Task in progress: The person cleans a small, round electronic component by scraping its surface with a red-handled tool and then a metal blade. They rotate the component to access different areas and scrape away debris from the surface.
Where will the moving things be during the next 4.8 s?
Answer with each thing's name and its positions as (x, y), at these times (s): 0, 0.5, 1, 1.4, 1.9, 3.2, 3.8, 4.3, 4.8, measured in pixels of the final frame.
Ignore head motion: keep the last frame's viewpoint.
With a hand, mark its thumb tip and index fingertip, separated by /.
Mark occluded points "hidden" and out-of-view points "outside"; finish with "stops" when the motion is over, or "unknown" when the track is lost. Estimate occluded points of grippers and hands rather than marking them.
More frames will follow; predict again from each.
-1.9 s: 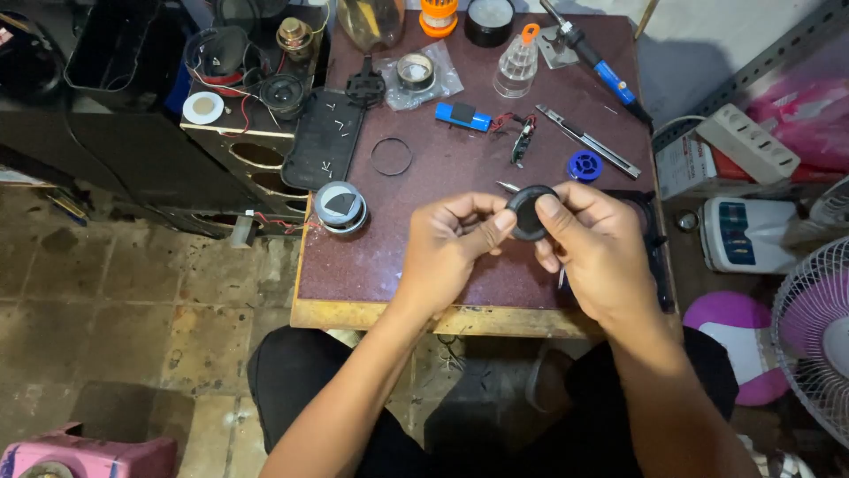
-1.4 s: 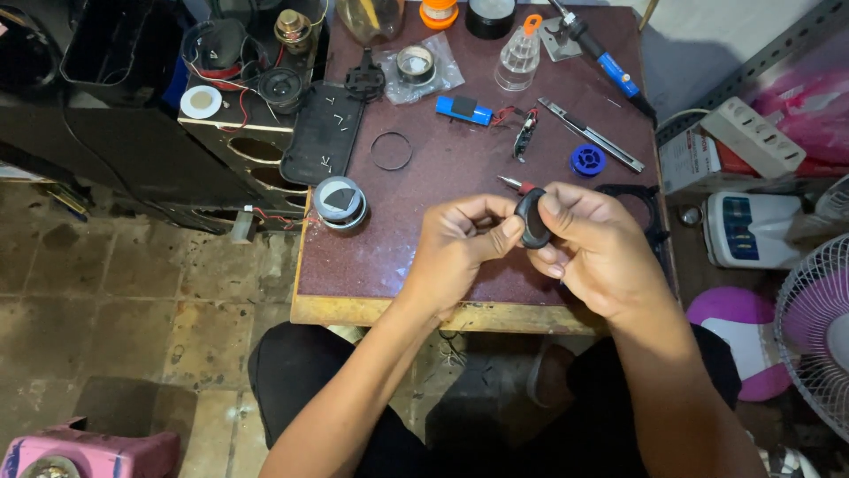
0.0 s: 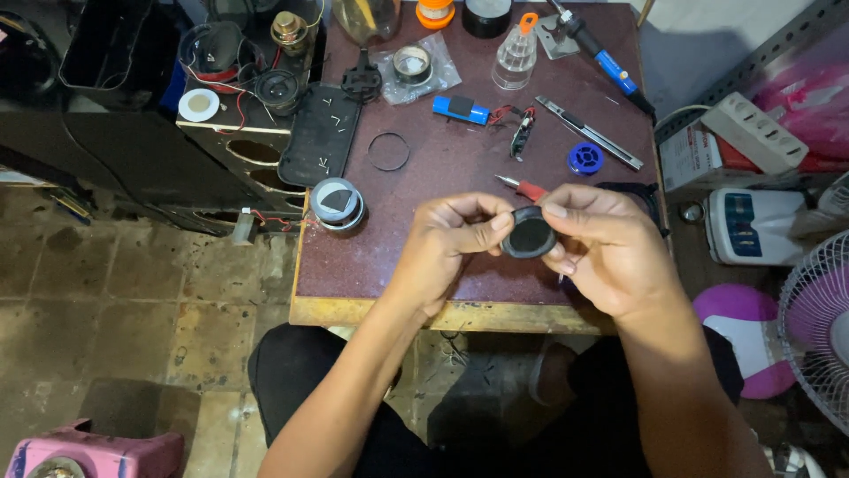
round black speaker diaphragm: (528, 232) (527, 229) (525, 228) (524, 215) (472, 223) hidden hidden hidden hidden
red-handled screwdriver: (532, 191) (532, 191) (532, 191) (532, 191) (532, 191) (472, 205) (451, 205) (437, 194) (436, 191)
pointed metal screwdriver bit: (504, 179) (504, 179) (504, 179) (504, 179) (504, 179) (511, 175) (509, 91) hidden hidden
left hand: (512, 217)/(515, 216) (522, 212)/(528, 207) (513, 205)/(517, 201) (514, 218)/(514, 186) (460, 226)/(472, 190) (498, 224)/(510, 199) (481, 223)/(489, 199) (475, 219)/(480, 193) (476, 225)/(480, 193)
right hand: (549, 215)/(537, 222) (549, 211)/(542, 215) (547, 210)/(535, 214) (548, 202)/(534, 207) (583, 177)/(573, 166) (515, 161)/(512, 153) (514, 69)/(513, 83) outside/(460, 14) outside

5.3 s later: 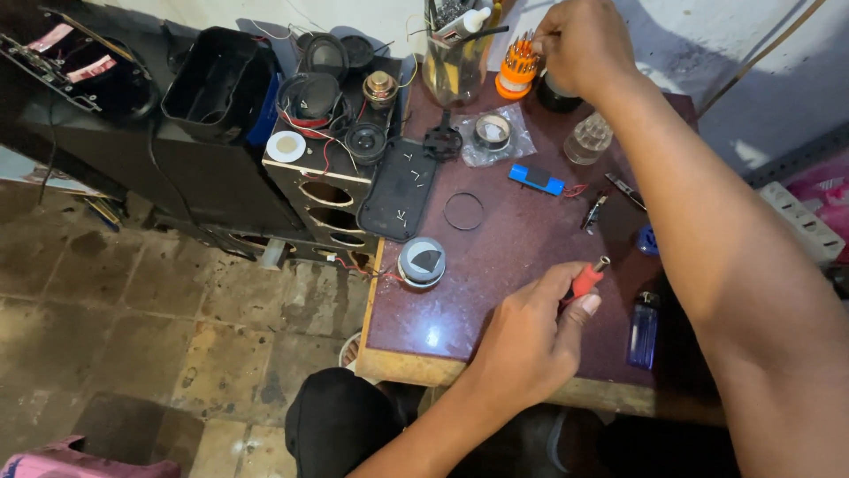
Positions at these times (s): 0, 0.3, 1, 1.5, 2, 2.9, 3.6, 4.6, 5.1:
left hand: (588, 303)/(588, 272) (589, 304)/(590, 273) (589, 304)/(591, 272) (589, 305)/(590, 272) (589, 304)/(591, 272) (594, 305)/(593, 274) (594, 303)/(598, 270) (593, 302)/(596, 272) (573, 290)/(577, 260)
right hand: (546, 39)/(540, 47) (545, 42)/(534, 48) (576, 44)/(545, 38) (560, 40)/(540, 34) (546, 48)/(536, 46) (532, 37)/(536, 44) (544, 55)/(531, 41) (524, 34)/(519, 40) (565, 18)/(588, 58)

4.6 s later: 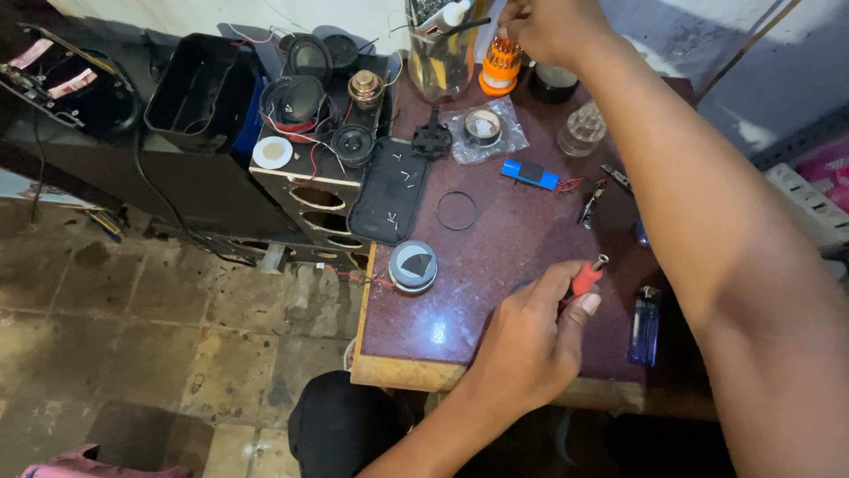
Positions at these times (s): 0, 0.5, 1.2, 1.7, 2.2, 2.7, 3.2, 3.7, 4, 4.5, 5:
round black speaker diaphragm: (521, 285) (521, 285) (521, 285) (521, 285) (530, 304) stops
red-handled screwdriver: (585, 278) (566, 270) (548, 262) (556, 279) (600, 314) (586, 324) (578, 323) stops
flat metal screwdriver bit: hidden hidden (569, 238) (572, 251) (575, 303) (551, 309) (548, 309) stops
left hand: (588, 304)/(590, 272) (566, 293)/(569, 261) (553, 279)/(560, 253) (586, 303)/(557, 234) (533, 328)/(539, 289) (528, 331)/(530, 292) (527, 326)/(530, 299) stops
right hand: (511, 24)/(507, 31) (549, 8)/(576, 48) (584, 228)/(575, 230) (573, 266)/(567, 256) (596, 310)/(578, 298) (563, 326)/(558, 310) (557, 320)/(557, 314) stops

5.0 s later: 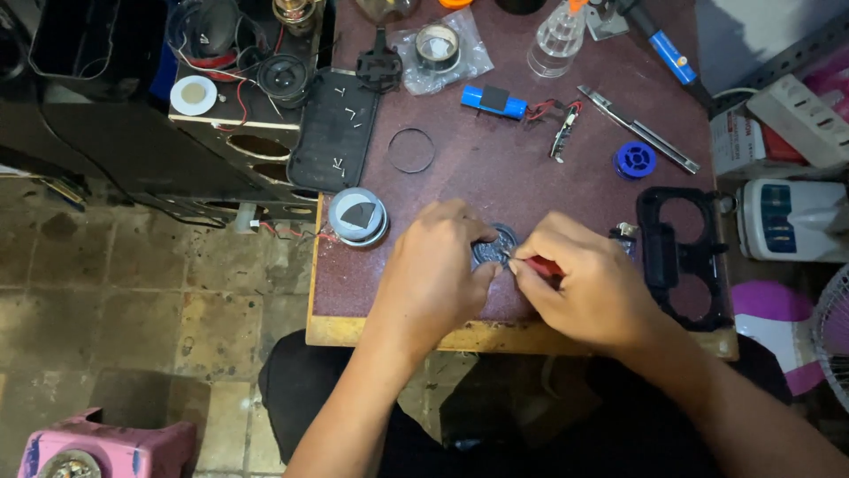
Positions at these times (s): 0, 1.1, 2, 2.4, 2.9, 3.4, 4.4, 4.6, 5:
round black speaker diaphragm: (495, 246) (495, 249) (495, 247) (496, 248) (495, 247) (495, 247) (500, 249) (504, 256) (538, 282)
red-handled screwdriver: (543, 267) (552, 265) (547, 269) (547, 273) (536, 273) (530, 262) (542, 249) (541, 253) (618, 259)
flat metal screwdriver bit: (508, 256) (509, 253) (508, 258) (506, 262) (499, 264) (498, 253) (513, 232) (509, 234) (585, 233)
left hand: (491, 269)/(491, 240) (491, 270)/(493, 238) (485, 268)/(492, 236) (483, 268)/(492, 234) (482, 267)/(493, 235) (478, 271)/(483, 207) (478, 274)/(479, 216) (481, 253)/(481, 237) (518, 281)/(522, 278)
right hand: (521, 260)/(522, 263) (526, 262)/(526, 260) (521, 270)/(523, 264) (521, 273)/(522, 266) (512, 271)/(513, 265) (508, 259)/(508, 254) (515, 274)/(514, 227) (516, 277)/(516, 227) (562, 264)/(577, 228)

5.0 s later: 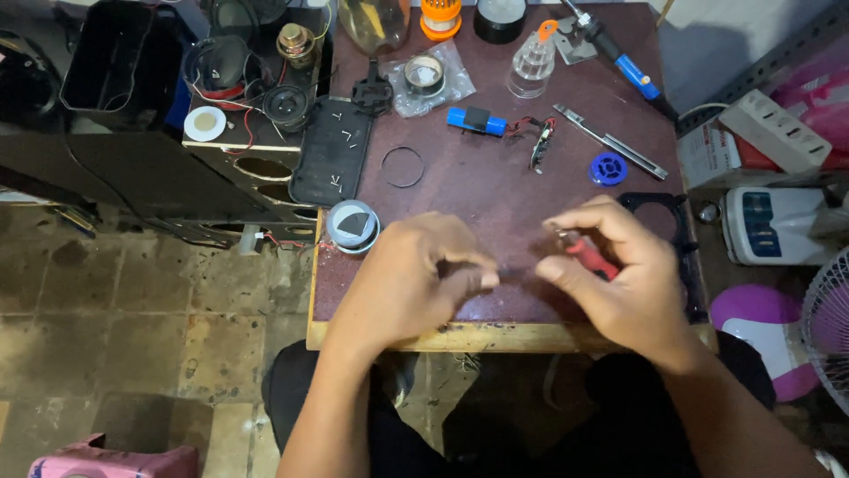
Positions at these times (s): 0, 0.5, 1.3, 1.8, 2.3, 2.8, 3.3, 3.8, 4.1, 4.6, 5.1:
round black speaker diaphragm: (509, 272) (504, 255) stops
red-handled screwdriver: (588, 255) (588, 260) (553, 271) (551, 272) (540, 266) (546, 268) (532, 260) (543, 274) (538, 271) (533, 259) (541, 258)
flat metal screwdriver bit: (557, 232) (551, 230) (525, 260) (522, 259) (511, 252) (514, 257) (503, 251) (510, 265) (505, 264) (502, 251) (509, 246)
left hand: (496, 276)/(500, 273) (496, 248)/(502, 231) (491, 275)/(498, 237) stops
right hand: (538, 262)/(550, 228) (556, 255)/(564, 220) (535, 271)/(530, 262) (530, 270)/(528, 263) (521, 266)/(520, 258) (523, 265)/(522, 258) (514, 262)/(513, 257) (518, 274)/(519, 268) (515, 271)/(514, 267) (513, 259)/(511, 255) (519, 258)/(516, 250)

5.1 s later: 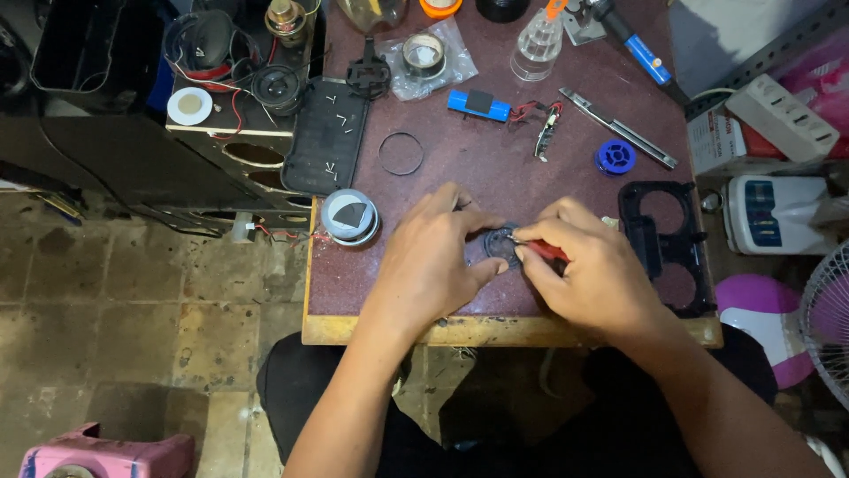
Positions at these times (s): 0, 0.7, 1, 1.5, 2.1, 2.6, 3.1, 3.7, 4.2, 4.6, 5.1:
round black speaker diaphragm: (503, 244) (504, 242) (504, 243) (502, 243) (506, 245) (507, 244) (506, 244) (506, 246) (507, 244) (503, 247) (522, 246)
red-handled screwdriver: (547, 250) (540, 258) (546, 253) (538, 253) (547, 250) (557, 252) (554, 249) (551, 248) (559, 244) (554, 246) (589, 259)
flat metal screwdriver bit: (513, 238) (508, 250) (510, 242) (505, 244) (514, 239) (524, 243) (522, 239) (518, 235) (522, 232) (530, 226) (549, 245)
left hand: (494, 269)/(497, 227) (494, 269)/(497, 225) (494, 270)/(496, 227) (494, 271)/(497, 228) (495, 271)/(497, 227) (495, 269)/(498, 227) (493, 270)/(499, 226) (493, 270)/(498, 228) (493, 271)/(493, 214) (493, 276)/(499, 228) (504, 253)/(496, 195)
right hand: (523, 250)/(521, 242) (519, 257)/(515, 252) (521, 252)/(515, 244) (518, 255)/(513, 248) (528, 251)/(524, 243) (533, 254)/(532, 247) (532, 251)/(530, 242) (529, 248)/(527, 239) (536, 244)/(529, 229) (534, 245)/(532, 229) (540, 256)/(549, 260)

